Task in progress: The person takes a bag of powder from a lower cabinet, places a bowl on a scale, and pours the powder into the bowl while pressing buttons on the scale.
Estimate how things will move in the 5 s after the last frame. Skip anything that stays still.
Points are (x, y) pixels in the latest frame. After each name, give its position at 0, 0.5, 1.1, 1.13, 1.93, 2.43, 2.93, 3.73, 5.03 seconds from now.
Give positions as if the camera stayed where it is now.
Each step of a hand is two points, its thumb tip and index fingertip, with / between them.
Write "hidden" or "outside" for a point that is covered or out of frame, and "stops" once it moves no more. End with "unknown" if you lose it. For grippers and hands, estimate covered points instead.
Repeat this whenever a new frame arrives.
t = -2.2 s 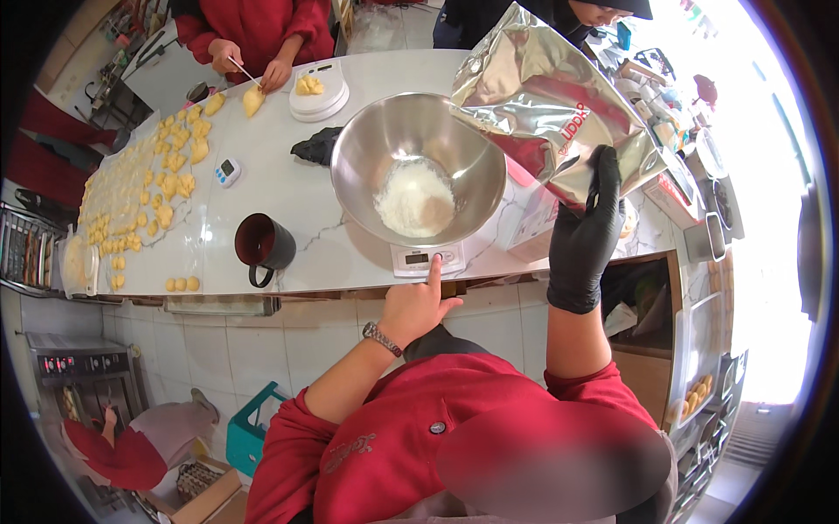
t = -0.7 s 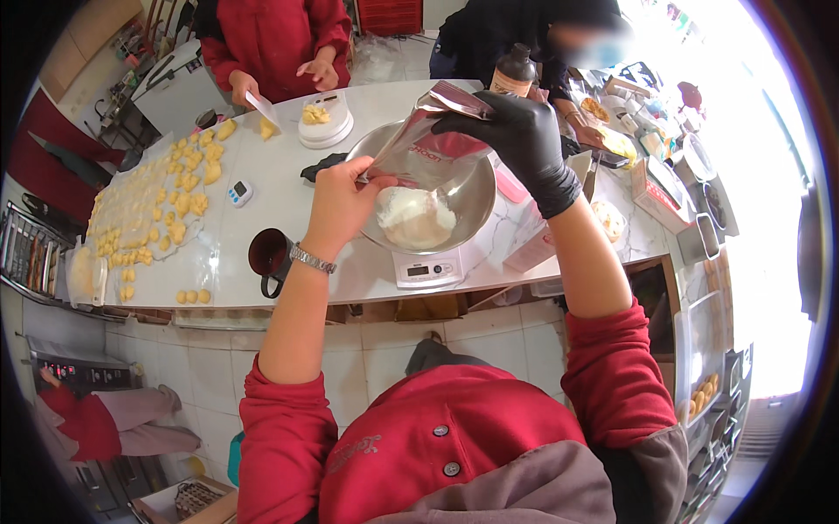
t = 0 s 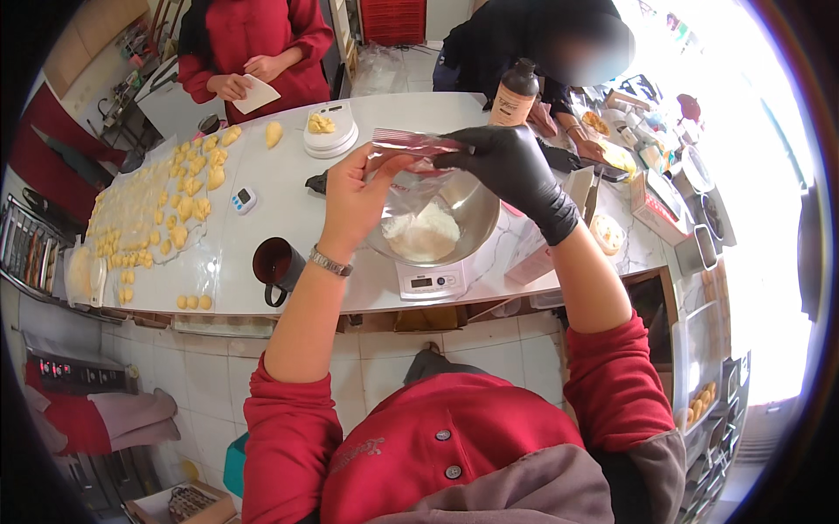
silver foil powder bag: (413, 164) (432, 160) (445, 147) (446, 147) (432, 146) (424, 152) (420, 145) (417, 139) (428, 173)
left hand: (403, 161)/(404, 151) (402, 198)/(403, 187) (358, 156)/(365, 152) (359, 153)/(365, 150) (355, 156)/(369, 158) (361, 161)/(374, 160) (382, 142)/(384, 131) (377, 143)/(378, 137) unknown
right hand: (449, 161)/(448, 144) (465, 155)/(471, 146) (499, 138)/(499, 132) (501, 134)/(500, 127) (488, 128)/(473, 114) (455, 142)/(448, 132) (461, 123)/(475, 88) (450, 135)/(457, 112) (505, 179)/(504, 161)

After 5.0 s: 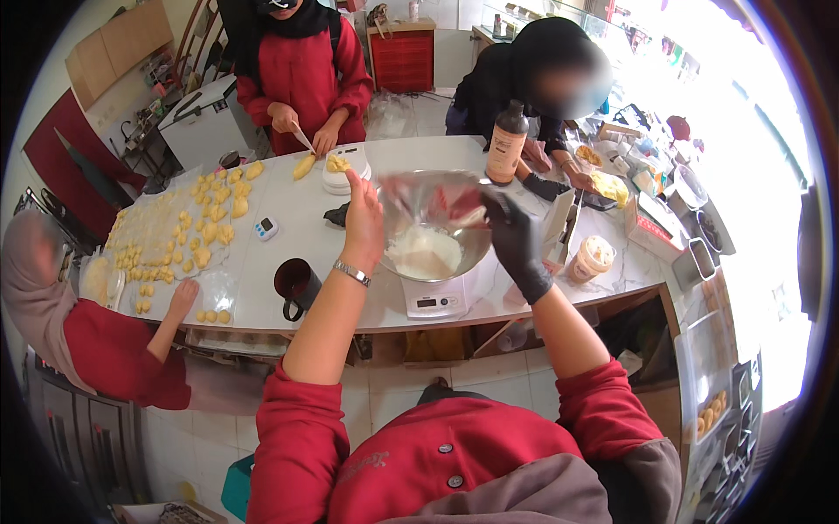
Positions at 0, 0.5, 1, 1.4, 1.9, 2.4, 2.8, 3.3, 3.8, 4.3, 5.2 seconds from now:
silver foil powder bag: (430, 202) (443, 184) (428, 190) (441, 206) (449, 201) (447, 174) (455, 174) (454, 173) (415, 173) (444, 181) (411, 176)
right hand: (496, 205)/(495, 189) (474, 176)/(477, 161) (466, 182)/(466, 173) (493, 213)/(492, 205) (481, 198)/(482, 187) (491, 168)/(494, 161) (480, 185)/(476, 179) (478, 185)/(473, 179) (441, 178)/(440, 169) (468, 187)/(460, 179) (442, 187)/(446, 181)

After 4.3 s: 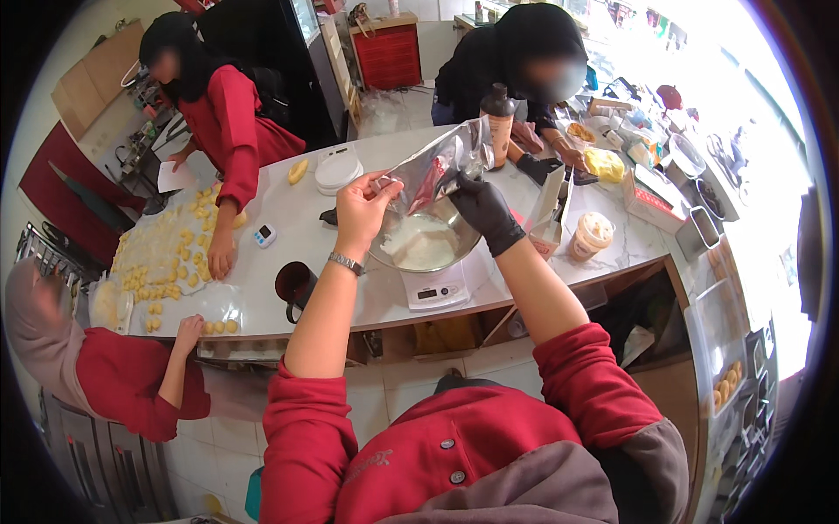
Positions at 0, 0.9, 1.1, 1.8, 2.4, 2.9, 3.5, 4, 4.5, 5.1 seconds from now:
silver foil powder bag: (433, 172) (399, 169) (413, 176) (417, 165) (420, 178) (403, 174) (419, 195) (417, 214) (438, 183) (434, 198)
left hand: (401, 187)/(386, 164) (393, 211)/(390, 205) (385, 214)/(380, 209) (387, 208)/(381, 206) (386, 209)/(383, 205) (383, 212)/(380, 209) (388, 212)/(389, 207) (392, 210)/(388, 206) (401, 212)/(396, 208) (416, 204)/(422, 196)
right hand: (459, 175)/(449, 167) (430, 177)/(434, 171) (442, 157)/(436, 157) (447, 160)/(457, 158) (426, 146)/(425, 138) (442, 154)/(443, 148) (452, 175)/(451, 171) (463, 188)/(456, 184) (470, 173)/(472, 170) (455, 191)/(451, 181)

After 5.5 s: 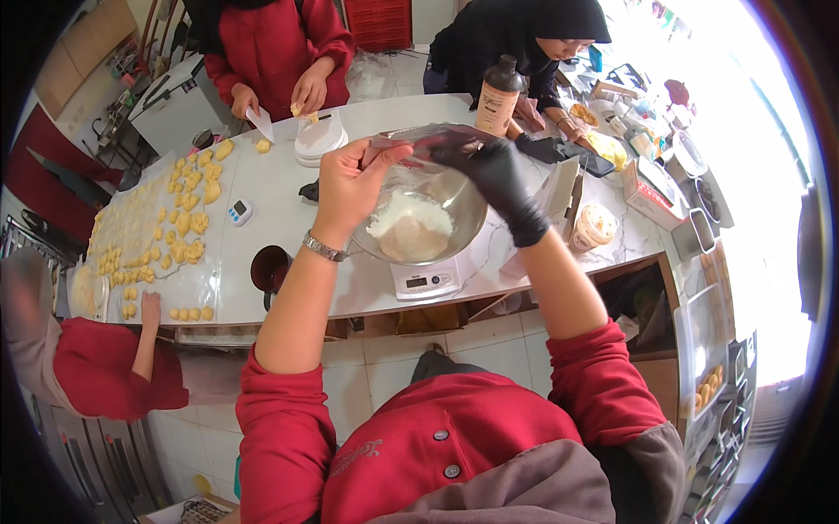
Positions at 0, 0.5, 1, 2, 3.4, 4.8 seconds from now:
silver foil powder bag: (422, 160) (421, 153) (428, 154) (429, 206) (596, 203) hidden
white and pink Wippy Cream box: (553, 210) (553, 210) (553, 210) (553, 210) (553, 210) (547, 238)
left hand: (404, 149)/(399, 147) (400, 159)/(401, 151) (373, 198)/(375, 188) (321, 146)/(373, 147) (557, 232)/(549, 200) (545, 229)/(512, 182)
right hand: (437, 155)/(434, 144) (428, 166)/(427, 154) (467, 157)/(469, 149) (494, 222)/(481, 199) (598, 260)/(599, 254) (549, 197)/(543, 181)

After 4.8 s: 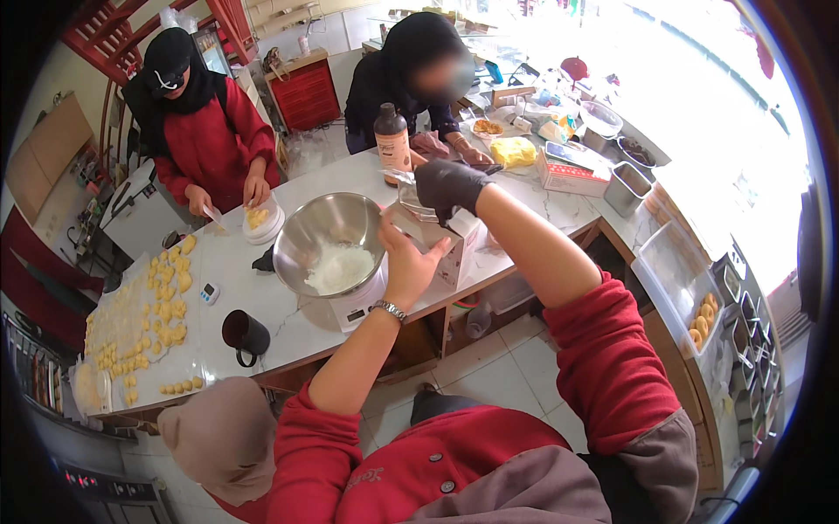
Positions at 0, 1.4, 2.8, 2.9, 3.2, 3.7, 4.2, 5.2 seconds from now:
silver foil powder bag: (412, 191) (428, 225) (469, 208) (466, 218) (446, 299) (412, 396) (435, 409) (546, 423)
white and pink Wippy Cream box: (448, 242) (438, 251) hidden hidden (440, 247) (437, 282) (443, 265) (443, 265)
left hand: (445, 236)/(404, 207) (408, 235)/(416, 225) (448, 169)/(454, 161) (454, 182)/(453, 171) (423, 265)/(418, 270) (398, 387)/(396, 386) (421, 397)/(418, 392) (534, 413)/(545, 406)
right hand: (443, 208)/(434, 197) (447, 212)/(447, 210) (485, 163)/(483, 153) (477, 173)/(475, 164) (475, 256)/(471, 250) (470, 312)/(465, 311) (456, 386)/(449, 379) (542, 400)/(541, 408)

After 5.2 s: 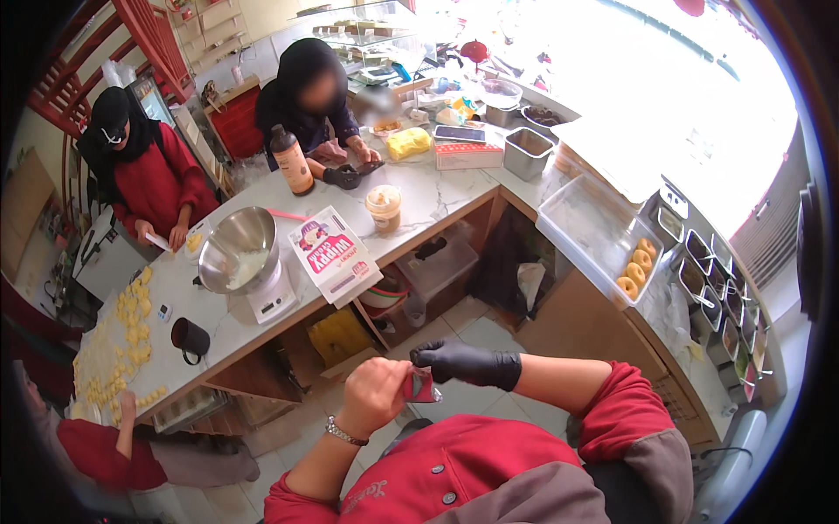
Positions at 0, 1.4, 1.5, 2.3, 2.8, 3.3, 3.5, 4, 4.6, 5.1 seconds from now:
silver foil powder bag: (421, 384) (423, 455) (421, 453) (311, 409) (323, 383) (268, 172) (239, 199) (227, 218) (237, 221) (243, 215)
left hand: (401, 373)/(407, 365) (409, 448)/(410, 451) (407, 447)/(409, 447) (312, 426)/(304, 416) (288, 393)/(277, 368) (185, 298)/(179, 281) (175, 282)/(180, 275) (253, 250)/(207, 206) (258, 247)/(237, 237) (256, 243)/(236, 223)
right hand: (413, 361)/(419, 370) (421, 449)/(429, 435) (415, 441)/(425, 433) (460, 307)/(461, 287) (331, 355)/(315, 378) (317, 182)/(314, 173) (252, 207)/(256, 182) (228, 225)/(228, 198) (230, 231)/(232, 209) (234, 227)/(238, 201)

